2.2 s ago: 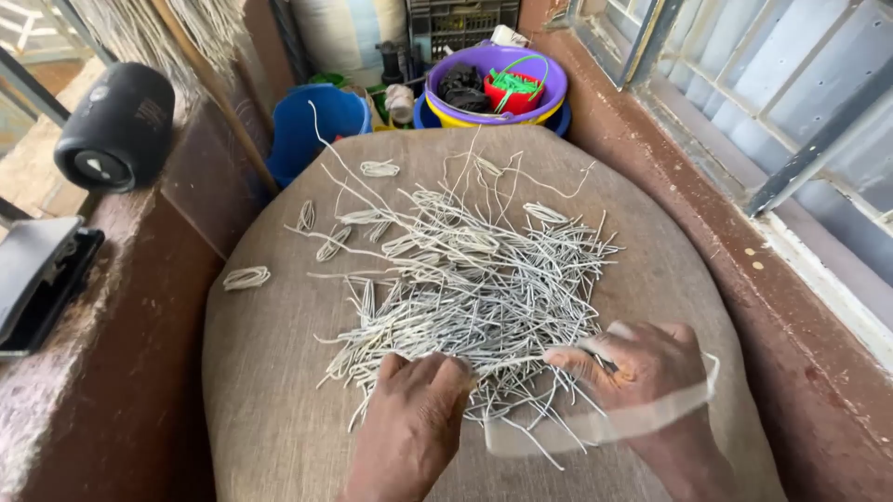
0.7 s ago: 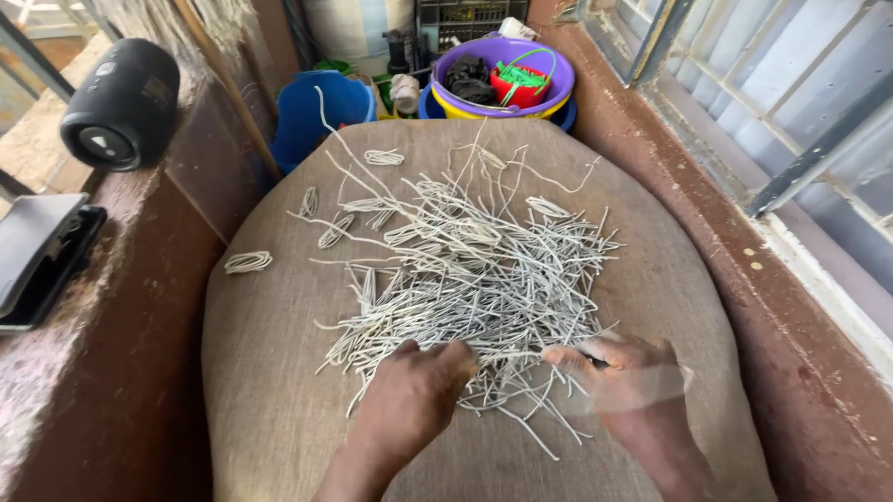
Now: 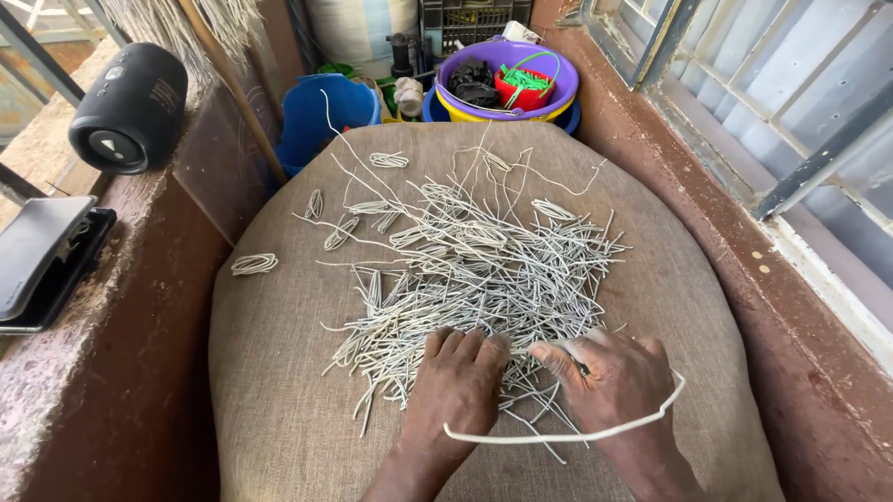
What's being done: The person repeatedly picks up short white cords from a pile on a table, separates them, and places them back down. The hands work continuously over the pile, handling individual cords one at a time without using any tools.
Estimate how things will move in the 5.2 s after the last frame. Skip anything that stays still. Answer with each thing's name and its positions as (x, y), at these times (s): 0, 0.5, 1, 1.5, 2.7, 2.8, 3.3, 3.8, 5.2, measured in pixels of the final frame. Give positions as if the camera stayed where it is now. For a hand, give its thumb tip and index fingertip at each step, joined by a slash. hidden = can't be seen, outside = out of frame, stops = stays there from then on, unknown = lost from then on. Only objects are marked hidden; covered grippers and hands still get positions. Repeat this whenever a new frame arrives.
white cord: (614, 431) (637, 455) (641, 450) (660, 431) (643, 406) (644, 409) (504, 401) (568, 391) (570, 407)
left hand: (496, 361)/(504, 349) (505, 366)/(513, 351) (492, 389)/(505, 375) (500, 388)/(514, 377) (490, 388)/(509, 390) (490, 381)/(504, 381) (478, 393)/(491, 396) (488, 389)/(499, 367) (538, 406)/(536, 410)
right hand: (539, 354)/(559, 350) (524, 359)/(502, 380) (509, 379)/(503, 408) (519, 382)/(492, 390) (504, 385)/(484, 396) (503, 376)/(519, 414) (519, 403)/(512, 378) (613, 350)/(587, 350) (576, 350)/(600, 392)

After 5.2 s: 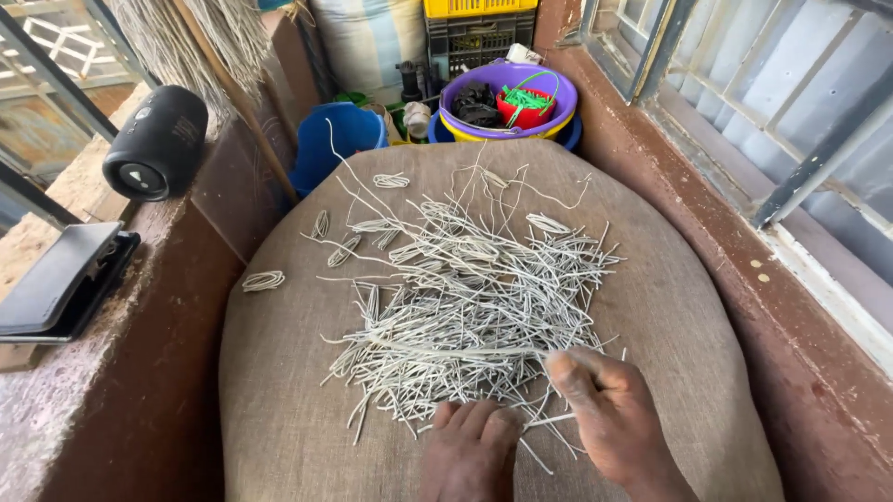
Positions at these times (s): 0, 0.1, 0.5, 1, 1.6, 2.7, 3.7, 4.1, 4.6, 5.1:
white cord: (551, 420) (547, 419) (497, 404) (567, 404) (455, 385) (516, 439) (549, 385) (492, 347) (508, 383) (482, 419)
left hand: (523, 420)/(520, 424) (517, 421)/(514, 417) (521, 427)/(532, 395) (531, 423)/(546, 406) (483, 436)/(486, 427) (483, 448)/(494, 451) (516, 419)/(527, 402) (448, 400)/(479, 389) (456, 400)/(474, 408) (428, 396)/(467, 383)
right hand: (553, 363)/(579, 404) (614, 342)/(601, 403) (537, 400)/(586, 418) (587, 355)/(615, 388) (494, 374)/(530, 416) (529, 389)/(568, 431) (552, 328)/(519, 324) (545, 336)/(534, 323) (555, 381)/(585, 425) (523, 406)/(525, 394)

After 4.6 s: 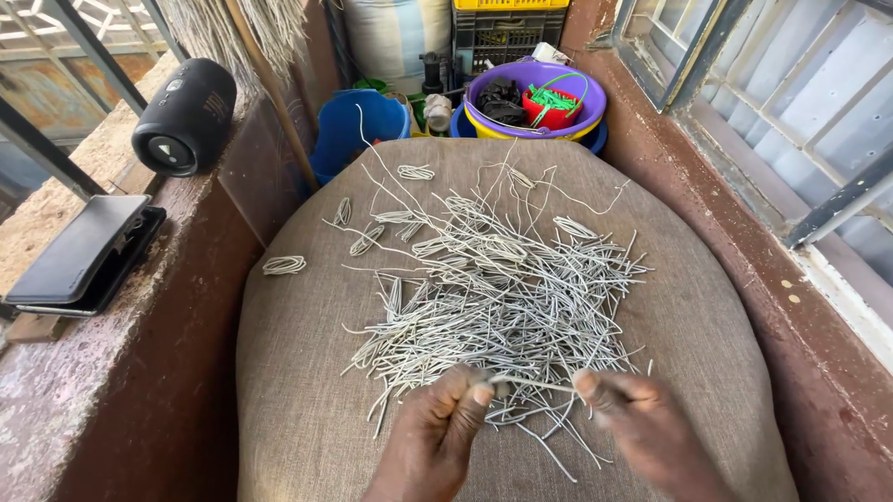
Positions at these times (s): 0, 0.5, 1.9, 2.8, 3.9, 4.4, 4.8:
white cord: (537, 383) (511, 419) (554, 422) (541, 411) (544, 393) (539, 413) (527, 417)
left hand: (490, 398)/(506, 408) (475, 395)/(512, 383) (479, 417)/(493, 396) (480, 401)/(488, 402) (520, 398)/(524, 406) (495, 477)/(509, 415) (488, 435)/(490, 420)
right hand: (583, 384)/(611, 430) (544, 407)/(546, 394) (587, 438)/(646, 461) (588, 426)/(643, 448) (586, 398)/(575, 427) (581, 420)/(583, 437) (567, 416)/(590, 446)

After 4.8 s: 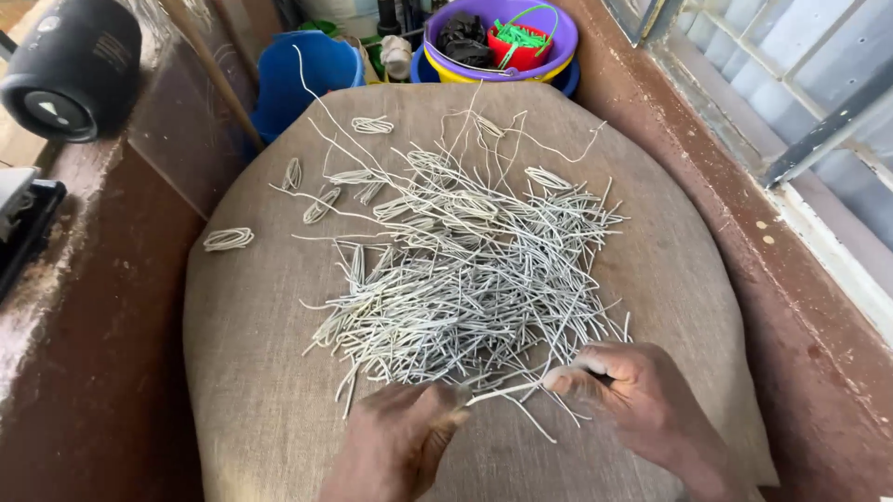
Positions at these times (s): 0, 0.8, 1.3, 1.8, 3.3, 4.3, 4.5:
white cord: (505, 392) (539, 349) (498, 353) (509, 372) hidden hidden hidden
pile of short white cords: (467, 269) (467, 269) (467, 269) (467, 269) (464, 282) (477, 284) (480, 287)
left hand: (462, 418)/(465, 401) (496, 356)/(509, 316) (490, 369)/(507, 370) (492, 391)/(503, 384) (402, 263)/(405, 232) (391, 281)/(393, 259) (423, 273)/(427, 260)
right hand: (546, 387)/(571, 412) (552, 353)/(542, 367) (515, 366)/(510, 369) (523, 376)/(522, 389) (520, 265)/(498, 251) (552, 203)/(553, 190) (544, 209)/(546, 195)

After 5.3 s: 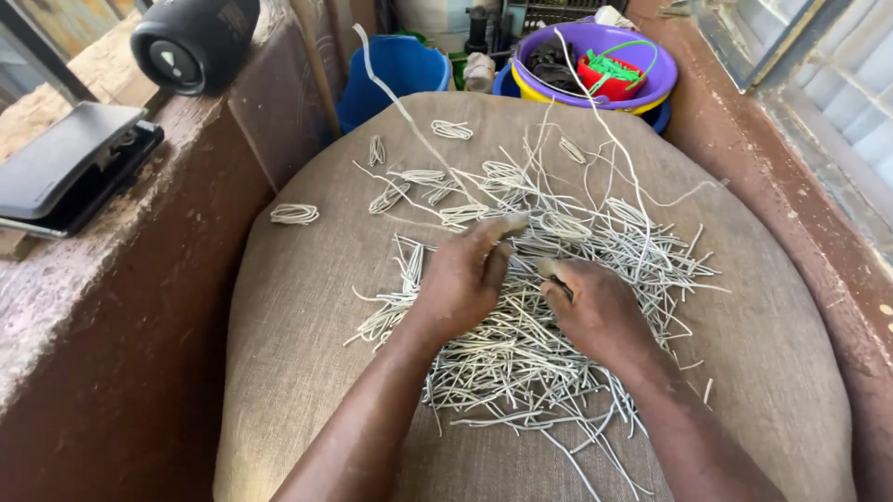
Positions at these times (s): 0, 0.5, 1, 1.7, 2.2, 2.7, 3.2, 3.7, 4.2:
long white cord: (416, 205) (416, 205) (437, 210) (433, 203) (452, 225) (467, 230) (467, 236) (504, 229) (514, 228)
left hand: (509, 249)/(520, 231) (522, 261)/(528, 260) (371, 191)/(385, 175) (402, 203)/(409, 204) (432, 228)/(443, 198) (430, 225)/(372, 146) (438, 227)/(382, 141) (449, 223)/(388, 149) (436, 220)/(431, 229)
right hand: (549, 280)/(543, 262) (546, 281)/(536, 267) (554, 279)/(538, 265) (564, 270)/(556, 261) (557, 271)/(547, 256) (607, 291)/(579, 265) (603, 285)/(597, 269) (609, 262)/(620, 262) (643, 247)/(640, 238)

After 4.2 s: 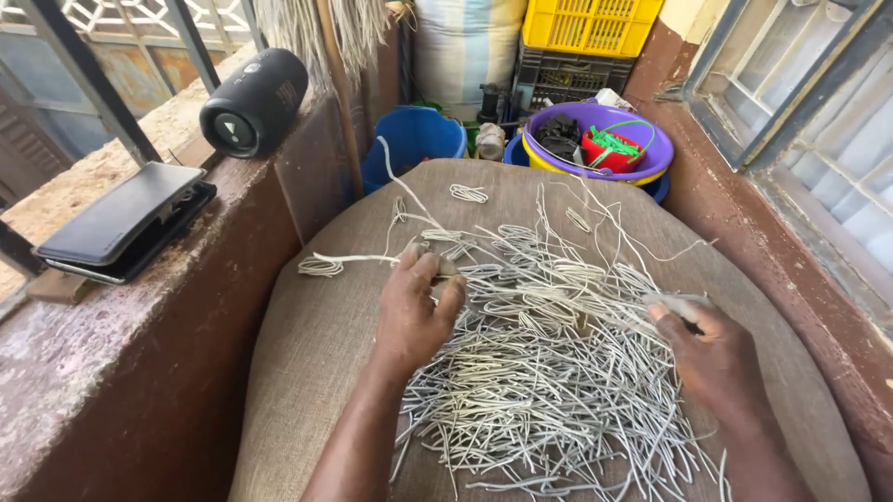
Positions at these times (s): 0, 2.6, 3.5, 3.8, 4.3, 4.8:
long white cord: (530, 286) (613, 324) (588, 363) (700, 418) (668, 407) (593, 382)
left hand: (458, 276)/(452, 284) (453, 262)/(465, 242) (459, 319)/(488, 307) (472, 388)/(492, 392) (490, 328)/(509, 337) (462, 328)/(483, 323)
right hand: (652, 309)/(649, 300) (819, 407)/(775, 418) (724, 439)/(705, 475) outside/(887, 431) (813, 443)/(774, 459) (745, 437)/(712, 452)

